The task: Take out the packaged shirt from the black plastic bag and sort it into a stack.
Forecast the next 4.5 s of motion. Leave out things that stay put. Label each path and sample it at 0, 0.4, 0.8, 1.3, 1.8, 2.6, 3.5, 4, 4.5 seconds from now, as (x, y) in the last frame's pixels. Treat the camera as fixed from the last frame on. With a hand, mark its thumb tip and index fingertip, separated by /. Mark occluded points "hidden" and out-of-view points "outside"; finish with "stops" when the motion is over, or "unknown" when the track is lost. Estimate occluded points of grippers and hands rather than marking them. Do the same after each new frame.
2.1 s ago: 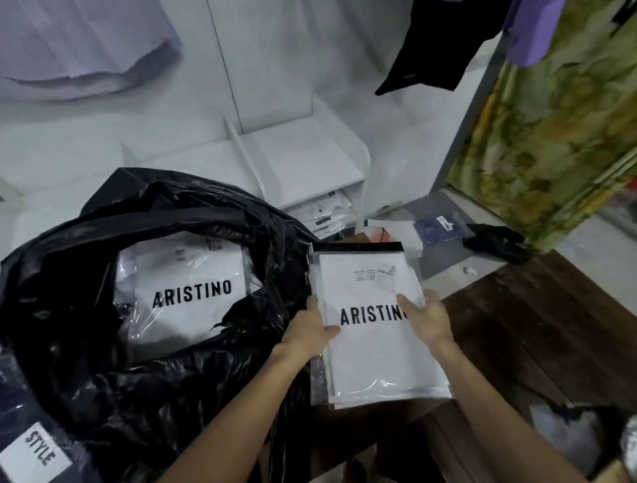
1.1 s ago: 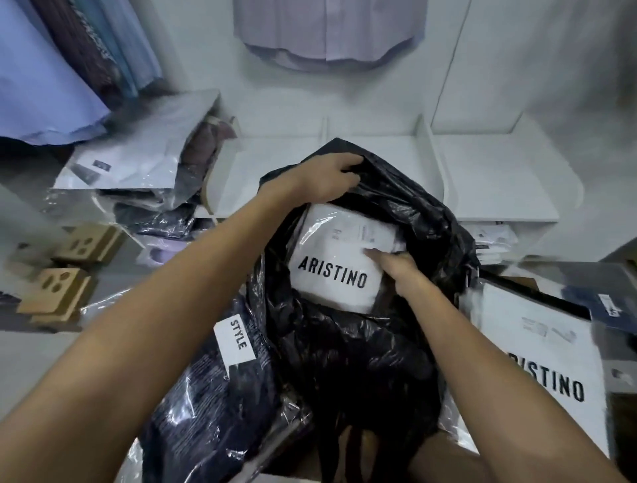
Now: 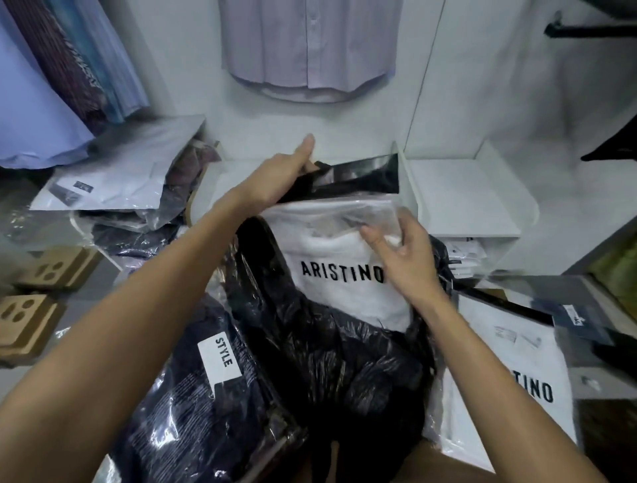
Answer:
bunch of white ARISTINO shirt packs: (343, 259) (429, 187) (496, 296) (499, 381) (495, 384) (504, 378) stops
white shirt packs with yellow label: hidden hidden (333, 281) (333, 281) (333, 281) (333, 281) (322, 274) (345, 217) (403, 138)
left hand: (315, 134)/(325, 184) (378, 221)/(374, 204) (466, 263)/(456, 260) (459, 371)/(471, 346) (494, 366)/(464, 362) (438, 288)/(441, 286) (310, 264)/(310, 231) (360, 191)/(313, 167) (358, 165)/(350, 152)
right hand: (364, 227)/(370, 213) (487, 155)/(522, 142) (533, 286)/(548, 277) (529, 365)/(542, 366) (521, 367)/(552, 368) (468, 300)/(479, 287) (334, 271)/(342, 257) (371, 233)/(382, 214) (457, 139)/(454, 131)

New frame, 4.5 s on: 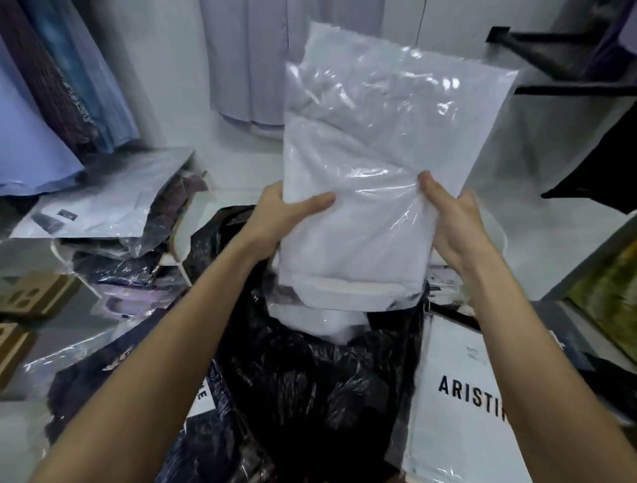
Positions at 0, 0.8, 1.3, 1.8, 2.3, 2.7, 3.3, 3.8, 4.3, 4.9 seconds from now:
black plastic bag: (314, 359) (314, 359) (314, 359) (314, 359) (341, 251) (332, 253) (337, 256) (341, 236) (262, 339) (262, 339)
white shirt packs with yellow label: (368, 179) (357, 394) (354, 411) (353, 436) (353, 430) stops
bunch of white NH Fashion shirt packs: hidden (321, 294) (321, 294) (321, 294) (321, 294) (301, 284) (317, 298) (341, 295) (353, 289) (347, 286)
left hand: (330, 201)/(323, 190) (290, 374)/(321, 373) (310, 343)/(297, 316) (294, 336)/(298, 321) (315, 250)/(323, 250) (307, 235)/(315, 233) (307, 238)/(316, 222) (313, 232)/(319, 219) (329, 249)/(332, 239) (295, 228)/(279, 223)
right hand: (418, 180)/(416, 172) (413, 383)/(379, 377) (388, 350)/(394, 325) (393, 362)/(383, 341) (305, 307)/(305, 264) (290, 305)/(295, 254) (300, 299)/(300, 291) (337, 264)/(322, 253) (326, 245)/(342, 210) (359, 244)/(363, 218)

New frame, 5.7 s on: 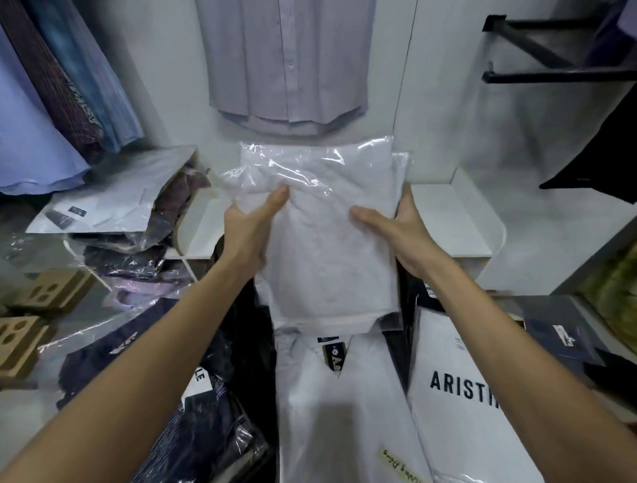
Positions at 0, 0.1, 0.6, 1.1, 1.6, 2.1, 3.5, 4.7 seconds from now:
bunch of white NH Fashion shirt packs: (326, 234) (329, 255) (326, 276) (336, 332) (348, 395) (346, 410) (346, 412) hidden
white NH Fashion shirt pack: hidden hidden hidden (320, 283) (320, 283) (320, 283) (352, 293) (354, 414)
left hand: (284, 188)/(281, 191) (291, 202)/(288, 204) (297, 248)/(291, 239) (296, 362)/(317, 331) (302, 477)/(338, 439) (334, 332)/(327, 326) (359, 239)/(357, 237) (347, 377)/(334, 330)
right hand: (353, 212)/(374, 183) (354, 239)/(369, 209) (352, 241)/(353, 237) (378, 355)/(356, 332) (403, 375)/(360, 388) (334, 348)/(326, 344) (373, 288)/(371, 281) (334, 304)/(330, 293)

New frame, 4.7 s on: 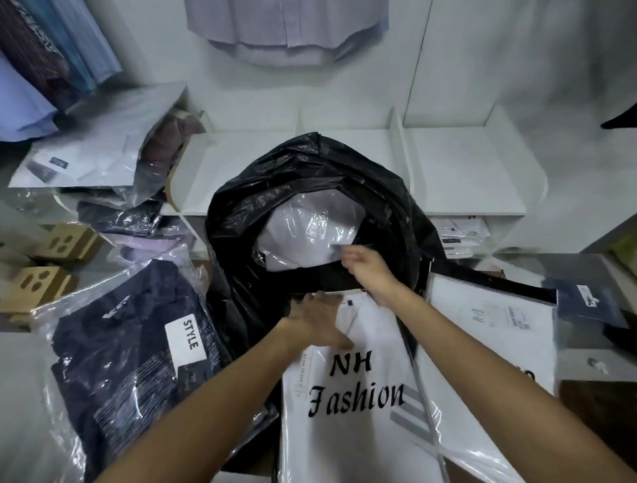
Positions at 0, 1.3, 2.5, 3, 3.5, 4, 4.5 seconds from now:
black plastic bag: (314, 234) (337, 208) (309, 244) stops
white NH Fashion shirt pack: (355, 388) (339, 422) (339, 422) (339, 422) (339, 422) (339, 422) hidden
white NH Fashion shirt pack with black tag: (309, 231) (327, 312) (294, 267) (312, 291) (419, 308) (365, 336) (353, 398)
left hand: (351, 347)/(339, 296) (320, 183)/(325, 176) (306, 188)/(257, 188) (286, 338)/(317, 309) (352, 228)/(328, 203) (323, 276)/(319, 266) (304, 354)/(304, 308)
right hand: (339, 269)/(336, 256) (383, 292)/(373, 292) (371, 318)/(370, 294) (426, 260)/(400, 249) (484, 232)/(412, 204) (436, 247)/(407, 256) (371, 348)/(391, 323)

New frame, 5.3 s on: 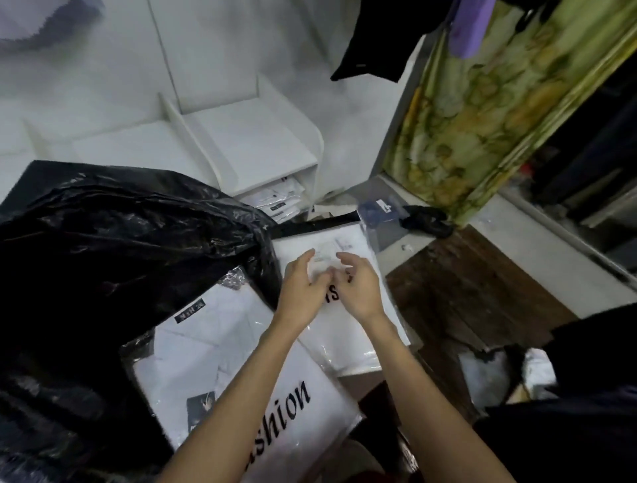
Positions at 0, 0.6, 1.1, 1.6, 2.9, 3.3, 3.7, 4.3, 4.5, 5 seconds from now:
bunch of white ARISTINO shirt packs: (336, 294) (341, 293) (365, 297) (380, 237) (291, 125) (255, 130) stops
white NH Fashion shirt pack with black tag: (239, 388) (239, 388) (239, 388) (239, 388) (239, 388) (239, 388) (239, 388) (256, 395) (256, 393) (274, 379)
left hand: (324, 270)/(316, 247) (325, 254)/(292, 272) (346, 266)/(306, 284) (366, 267)/(350, 247) (289, 115)/(228, 107) (251, 125)/(212, 120) (264, 134)/(249, 130) (191, 365)/(156, 371) (211, 374)/(177, 403) (228, 364)/(187, 411)
right hand: (333, 273)/(338, 258) (357, 280)/(361, 283) (380, 272)/(375, 279) (407, 271)/(396, 250) (306, 114)/(312, 123) (263, 126)/(273, 112) (273, 140)/(274, 132) (273, 335)/(278, 325) (274, 347)/(279, 335) (287, 354)/(286, 344)

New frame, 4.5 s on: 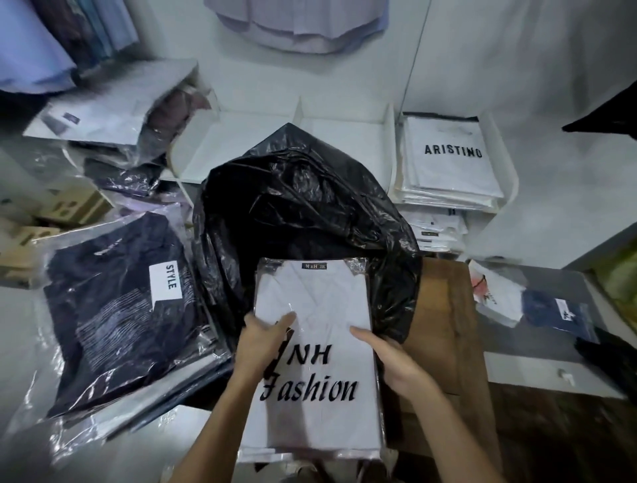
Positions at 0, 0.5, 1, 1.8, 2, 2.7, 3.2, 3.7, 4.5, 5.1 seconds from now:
white NH Fashion shirt pack with black tag: (314, 357) (334, 360) (347, 356) (358, 302) (381, 286) (385, 234) (345, 115) (341, 140) (343, 146) (343, 146)
stack of packs with navy STYLE shirt: (121, 314) (121, 314) (121, 314) (121, 314) (121, 314) (121, 314) (121, 314) (121, 314) (121, 314) (187, 307)
left hand: (296, 312)/(266, 317) (310, 317)/(267, 328) (324, 316)/(282, 327) (335, 309)/(301, 290) (346, 331)/(322, 293) (367, 249)/(340, 232) (336, 101)/(317, 120) (331, 136)/(311, 122) (120, 257)/(107, 242) (85, 303)/(107, 324)
right hand: (348, 330)/(358, 331) (354, 344)/(359, 340) (376, 337)/(373, 332) (401, 311)/(406, 279) (419, 314)/(429, 300) (407, 249)/(410, 239) (371, 108)/(392, 117) (355, 145)/(367, 137) (174, 242)/(175, 240) (125, 288)/(164, 282)

